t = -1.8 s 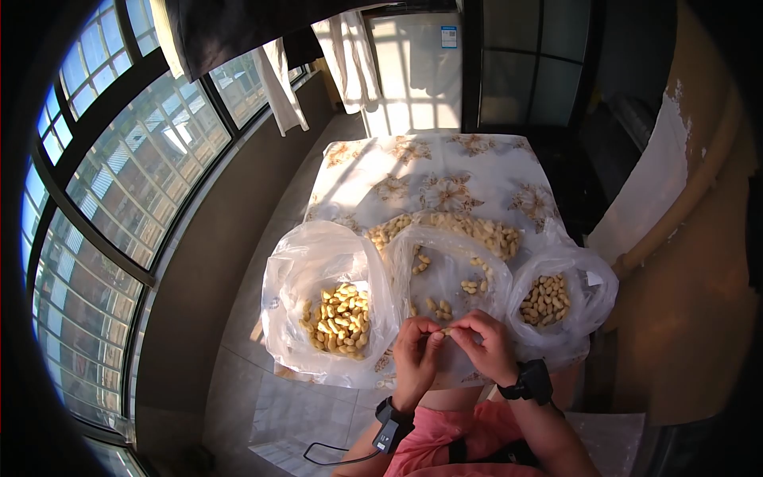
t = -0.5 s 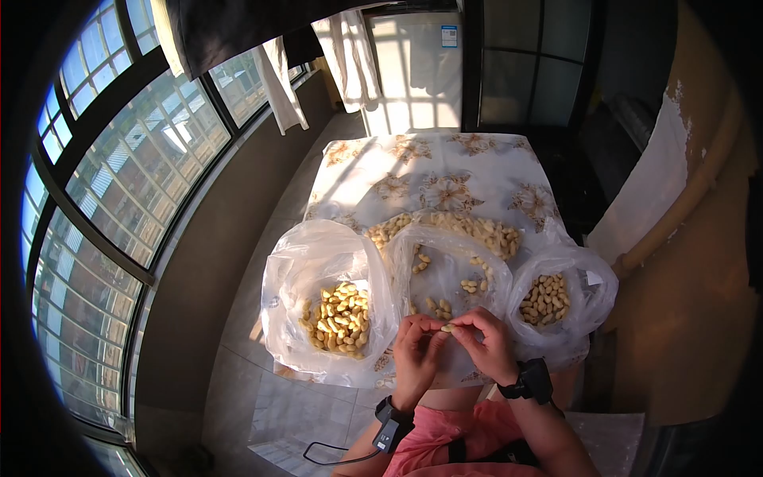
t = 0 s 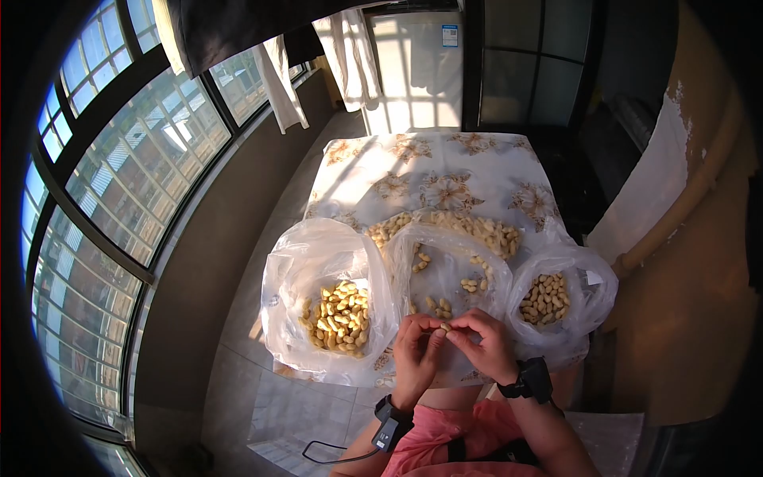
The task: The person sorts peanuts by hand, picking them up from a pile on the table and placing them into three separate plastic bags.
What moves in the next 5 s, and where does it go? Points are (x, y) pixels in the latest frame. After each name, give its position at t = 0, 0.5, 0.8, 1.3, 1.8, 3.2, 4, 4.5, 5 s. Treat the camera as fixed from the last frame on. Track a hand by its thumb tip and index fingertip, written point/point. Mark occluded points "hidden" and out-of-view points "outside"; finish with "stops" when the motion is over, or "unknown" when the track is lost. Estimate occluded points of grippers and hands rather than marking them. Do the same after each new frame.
left hand: (443, 330)/(440, 325) (442, 330)/(436, 325) (439, 330)/(436, 325) (442, 331)/(437, 326) (438, 331)/(438, 327) (443, 331)/(438, 327) (527, 327)/(526, 308) (445, 325)/(444, 301) (445, 333)/(445, 310)

